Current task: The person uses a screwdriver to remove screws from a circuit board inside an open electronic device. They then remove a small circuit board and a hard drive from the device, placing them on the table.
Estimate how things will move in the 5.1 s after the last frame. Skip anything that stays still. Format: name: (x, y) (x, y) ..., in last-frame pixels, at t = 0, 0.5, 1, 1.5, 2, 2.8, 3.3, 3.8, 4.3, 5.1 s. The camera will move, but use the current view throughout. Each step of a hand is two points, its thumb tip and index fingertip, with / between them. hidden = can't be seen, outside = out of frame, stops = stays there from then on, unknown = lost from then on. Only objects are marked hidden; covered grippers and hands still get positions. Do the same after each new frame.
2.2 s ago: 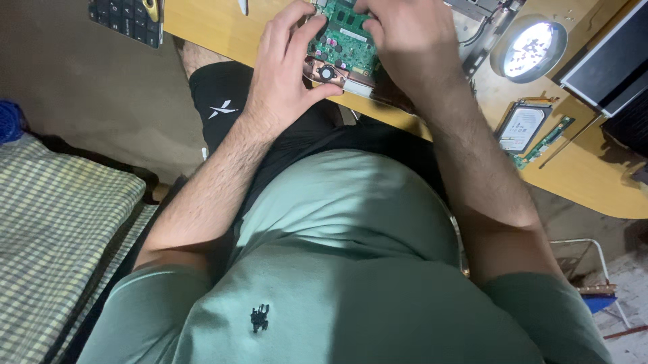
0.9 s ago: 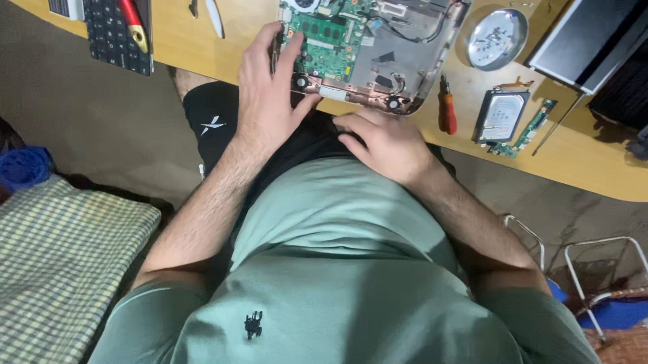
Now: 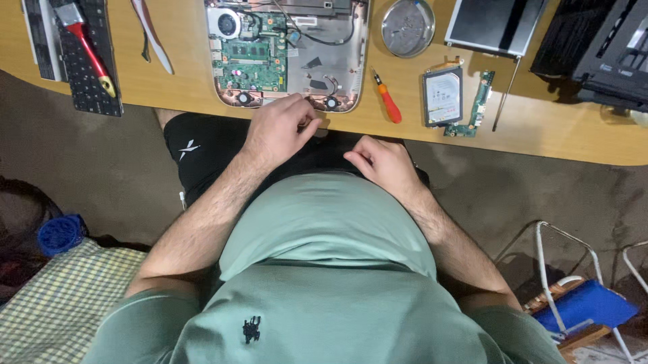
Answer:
L-shaped green circuit board: (481, 102) (481, 102) (481, 102) (480, 102) (497, 107) (371, 91) (347, 97) (346, 96) (361, 84) (372, 64)
left hand: (318, 121)/(310, 118) (325, 111)/(320, 110) (331, 113)/(322, 110) (328, 114)/(320, 111) (319, 94)/(311, 96) (289, 37)/(291, 22) (273, 36)/(265, 25) (284, 38)/(275, 30) (309, 80)/(302, 43) (322, 88)/(324, 74)
right hand: (349, 156)/(357, 156) (369, 154)/(369, 147) (426, 174)/(430, 194) (477, 114)/(486, 118) (490, 130)/(501, 132) (368, 111)/(379, 97) (348, 116)/(357, 103) (346, 116)/(357, 101) (360, 101)/(368, 97) (367, 82)/(378, 70)

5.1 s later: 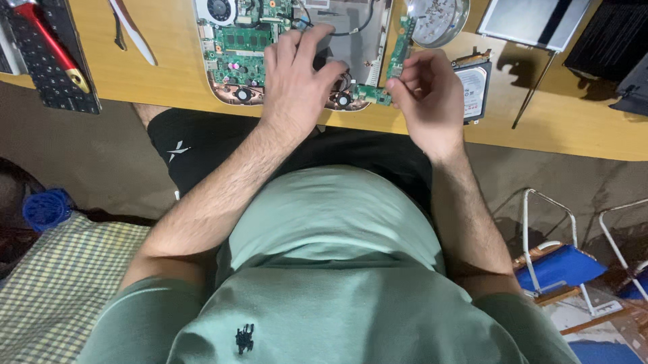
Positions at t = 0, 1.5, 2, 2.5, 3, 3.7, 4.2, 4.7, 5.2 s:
L-shaped green circuit board: (398, 59) (362, 43) (367, 39) (383, 43) stops
left hand: (336, 81)/(339, 66) (341, 97)/(335, 89) (367, 61)/(348, 61) (358, 46)/(360, 56) (364, 41)/(368, 47) (359, 34)/(366, 29) (366, 27)/(373, 14) (372, 35)/(366, 12) (315, 85)/(315, 72)
right hand: (391, 80)/(406, 69) (366, 72)/(364, 45) (372, 115)/(374, 97) (357, 114)/(377, 75) (361, 104)/(368, 105) (359, 106)/(368, 104) (360, 107)/(369, 109) (361, 113)/(366, 115) (419, 94)/(429, 80)

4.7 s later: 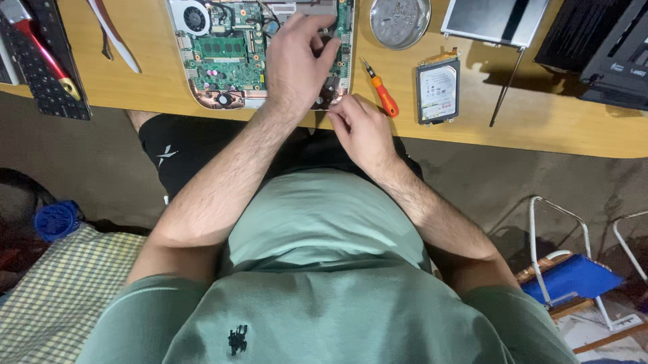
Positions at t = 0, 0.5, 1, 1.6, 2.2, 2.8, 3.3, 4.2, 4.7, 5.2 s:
orange-red handled screwdriver: (382, 90) (382, 90) (391, 83) (361, 88) stops
left hand: (338, 39)/(331, 18) (286, 87)/(285, 75) (309, 78)/(318, 52) (308, 78)/(307, 68) (314, 71)/(316, 54) (313, 76)/(306, 73) (308, 65)/(306, 66) (317, 79)/(305, 75) (318, 78)/(316, 54) (311, 71)/(316, 54)
right hand: (335, 114)/(339, 116) (386, 93)/(393, 79) (389, 89)/(381, 75) (342, 78)/(337, 62) stops

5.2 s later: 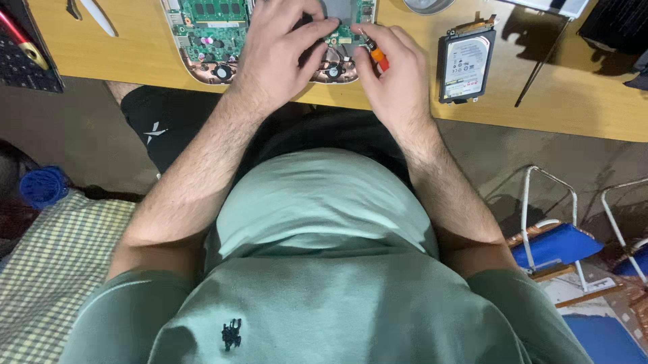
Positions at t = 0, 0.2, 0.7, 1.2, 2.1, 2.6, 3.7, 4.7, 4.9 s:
orange-red handled screwdriver: (380, 58) (379, 59) (379, 59) (382, 62) (490, 34) (490, 20) (438, 31) (387, 36) (386, 35)
right hand: (361, 48)/(356, 25) (361, 48)/(355, 26) (363, 46)/(355, 26) (360, 58)/(365, 27) (488, 27)/(492, 27) (466, 12)/(496, 11) (417, 30)/(441, 22) (360, 39)/(385, 27) (359, 36)/(385, 24)

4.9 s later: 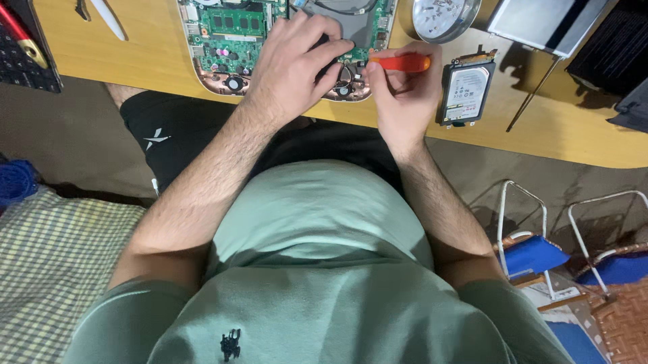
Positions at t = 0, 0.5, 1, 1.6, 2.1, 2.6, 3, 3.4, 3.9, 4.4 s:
orange-red handled screwdriver: (399, 63) (399, 63) (398, 67) (391, 75) (365, 75) (362, 72) (361, 70) (360, 68) (358, 72) (355, 74)
right hand: (373, 62)/(399, 53) (374, 62)/(401, 54) (373, 62)/(400, 59) (368, 70)/(391, 69) (358, 78)/(369, 73) (369, 75)/(382, 70) (354, 67)/(387, 84) (357, 62)/(387, 80) (355, 71)/(385, 67) (355, 80)/(377, 47)

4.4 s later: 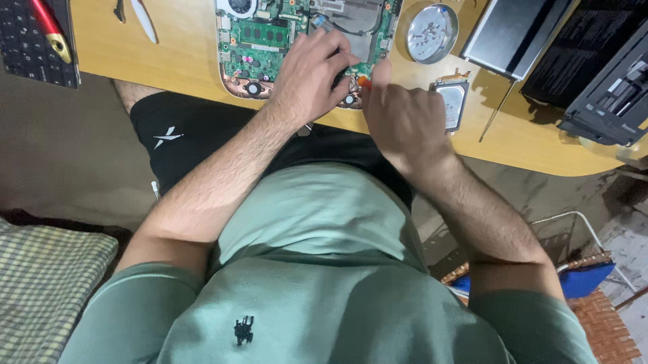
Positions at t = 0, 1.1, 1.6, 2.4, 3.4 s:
right hand: (365, 87)/(385, 61) (363, 84)/(393, 95) (366, 83)/(380, 81) (361, 79)/(384, 86) (370, 81)/(377, 86)

